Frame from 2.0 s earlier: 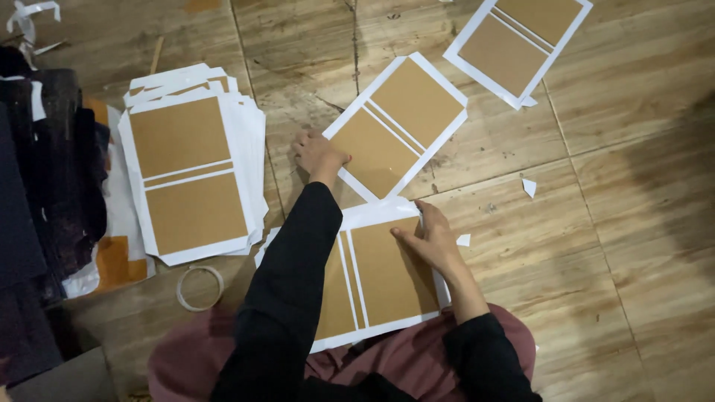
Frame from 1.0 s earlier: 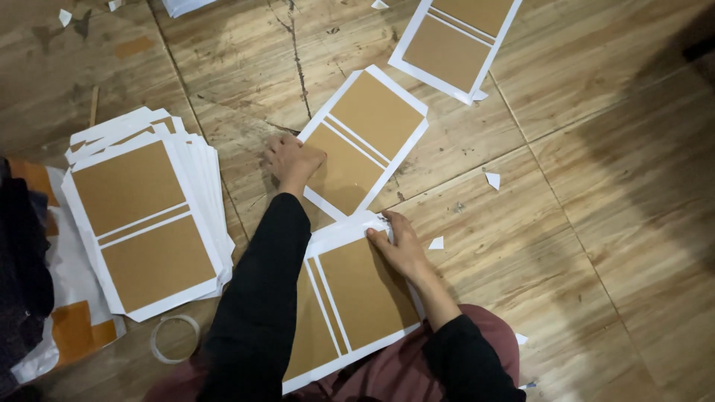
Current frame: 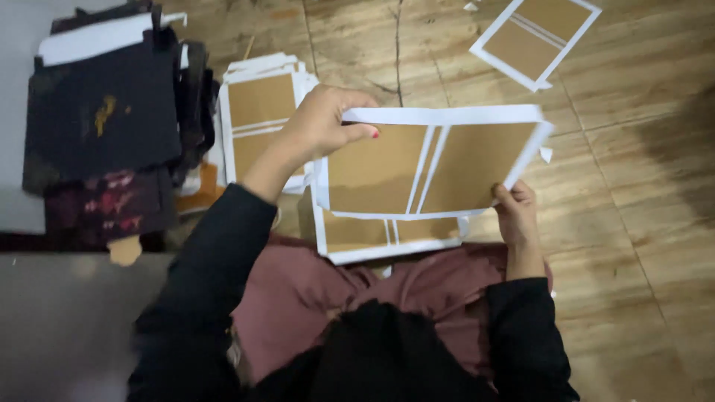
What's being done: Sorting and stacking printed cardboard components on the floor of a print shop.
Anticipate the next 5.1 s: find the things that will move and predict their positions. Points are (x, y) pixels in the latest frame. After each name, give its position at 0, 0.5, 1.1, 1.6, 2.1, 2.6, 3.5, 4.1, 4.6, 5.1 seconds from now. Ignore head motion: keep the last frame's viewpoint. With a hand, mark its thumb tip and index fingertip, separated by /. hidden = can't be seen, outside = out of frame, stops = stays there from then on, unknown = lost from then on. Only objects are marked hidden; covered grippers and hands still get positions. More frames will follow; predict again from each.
white sheet with brown cardboard panels: (430, 165) (394, 199) (395, 206) (394, 206) (422, 217) (402, 201) (395, 208) (406, 215) (417, 200) (411, 214)
stack of white and brown cardboard sheets: (390, 234) (390, 234) (393, 214) (393, 212) (418, 212) (401, 191) (393, 197) (404, 203) (411, 197) (406, 212)
left hand: (374, 129)/(379, 107) (342, 216)/(317, 211) (336, 224)/(317, 215) (349, 221)/(336, 214) (344, 255)/(335, 231) (341, 230)/(323, 209) (335, 231)/(314, 205) (335, 242)/(320, 219) (330, 241)/(322, 223) (339, 233)/(317, 209)
right hand: (496, 185)/(498, 185) (451, 218)/(469, 206) (451, 215)/(466, 209) (448, 219)/(462, 206) (479, 211)/(488, 186) (457, 211)/(489, 189) (444, 234)/(453, 211) (445, 236)/(449, 214) (464, 212)/(470, 191) (441, 215)/(462, 199)

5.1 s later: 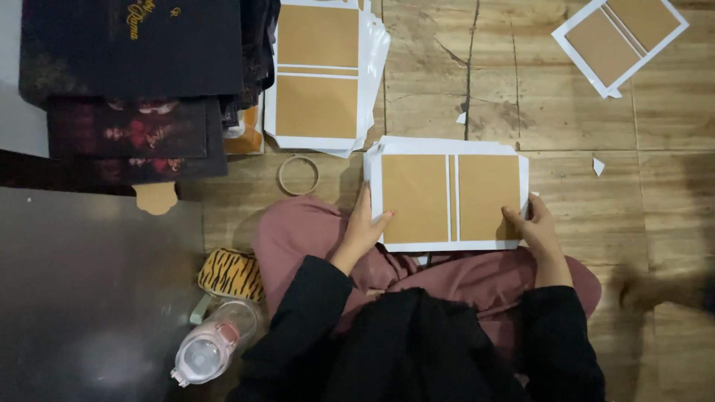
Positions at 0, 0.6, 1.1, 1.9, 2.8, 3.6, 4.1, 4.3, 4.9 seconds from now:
white sheet with brown cardboard panels: (452, 199) (447, 197) (445, 196) (440, 190) stops
white sheet with brown cardboard panels: hidden hidden hidden hidden hidden (505, 46) (505, 46) (496, 53) (470, 45)
left hand: (393, 212)/(368, 180) (416, 236)/(389, 183) (401, 246)/(444, 204) (403, 232)/(402, 206) (380, 198)/(369, 185) (388, 194)/(373, 177) (411, 185)/(398, 145) stops
right hand: (502, 209)/(522, 195) (497, 207)/(515, 196) (493, 207)/(511, 198) (503, 214)/(526, 197) (502, 195)/(501, 201) (503, 185)/(505, 194) (516, 100)/(539, 110) (510, 94)/(543, 107) (491, 101)/(520, 95)

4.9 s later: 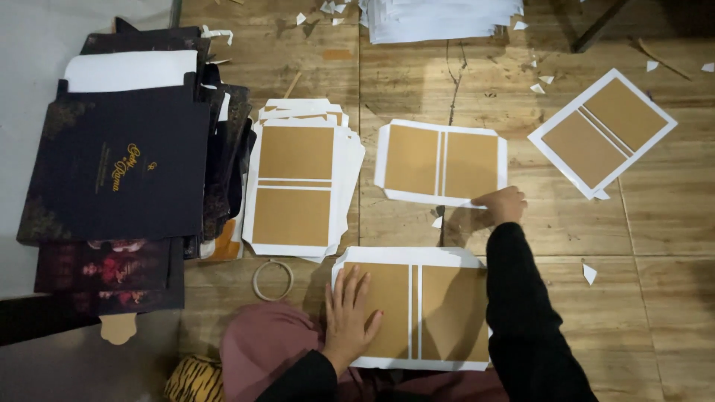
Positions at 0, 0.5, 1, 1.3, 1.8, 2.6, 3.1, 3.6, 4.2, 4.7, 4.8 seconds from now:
white sheet with brown cardboard panels: (441, 164) (417, 176) (412, 191) (408, 194) (409, 187) (440, 350) (403, 356) (417, 309) (412, 382) outside outside
small cream-edged sheet with brown panels: hidden hidden hidden hidden (300, 110) (300, 110) (300, 110) (307, 98) (434, 344) (395, 346) (395, 347)
left hand: (381, 314)/(367, 275) (381, 314)/(366, 273) (379, 313)/(365, 273) (379, 312)/(365, 274) (379, 309)/(364, 270) (330, 302)/(314, 278) (287, 179)/(299, 183) (300, 128)/(285, 133) (354, 281)/(356, 261) (339, 313)/(329, 292) (332, 320)/(325, 302)
right hand: (475, 203)/(506, 197) (437, 187)/(453, 143) (438, 193)/(459, 172) (435, 190)/(458, 178) (452, 181)/(469, 171) (586, 249)/(587, 221) (420, 293)/(438, 276) (398, 294)/(418, 262) (583, 326)/(533, 291) (464, 339)/(471, 326) (473, 341)/(480, 332)

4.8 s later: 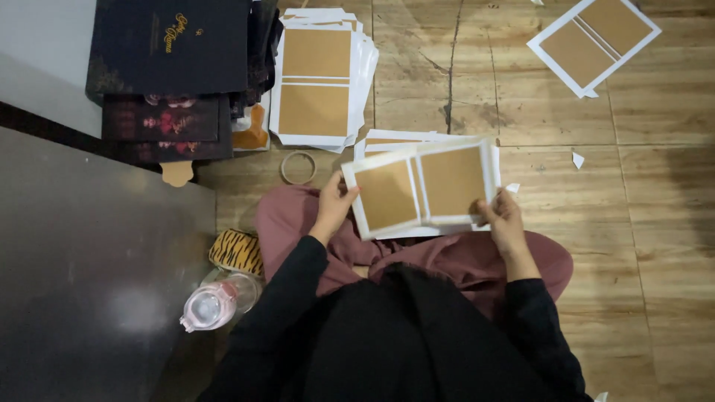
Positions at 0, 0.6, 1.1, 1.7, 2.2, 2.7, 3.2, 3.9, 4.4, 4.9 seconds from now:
small cream-edged sheet with brown panels: (419, 188) (462, 176) (463, 164) (433, 184) (433, 181) (432, 182) (431, 177) (432, 178) (435, 170) (430, 177)
left hand: (359, 190)/(352, 177) (379, 175)/(392, 164) (387, 182)/(382, 181) (385, 169)/(371, 148) (427, 140)/(407, 146) (376, 144)/(359, 135) (368, 155)/(345, 162) (455, 160)/(442, 139) (370, 173)/(362, 171) (374, 175)/(358, 174)
right hand: (482, 204)/(488, 198) (507, 192)/(511, 187) (514, 190)/(521, 189) (488, 202)/(498, 191) (405, 243)/(395, 195) (485, 188)/(510, 174) (473, 181)/(500, 172) (416, 239)/(410, 198) (488, 176)/(499, 179) (487, 181)/(501, 183)

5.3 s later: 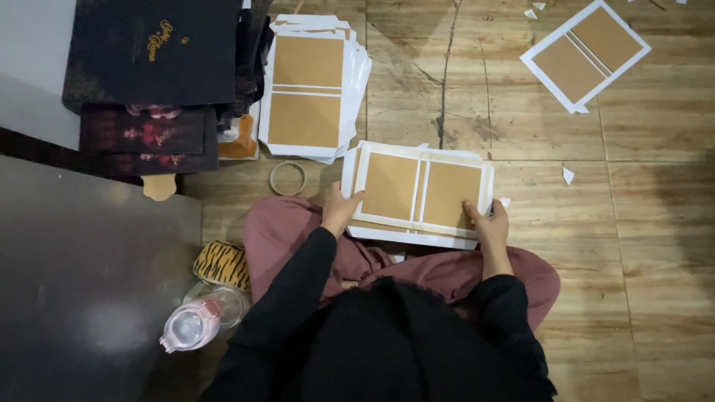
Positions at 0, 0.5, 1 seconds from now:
stack of white and brown cardboard sheets: (417, 197) (406, 200) (431, 179)
left hand: (363, 194)/(343, 185) (369, 196)/(350, 186) (375, 191)/(361, 166)
right hand: (461, 203)/(479, 202) (452, 216)/(464, 209) (483, 209)/(498, 189)

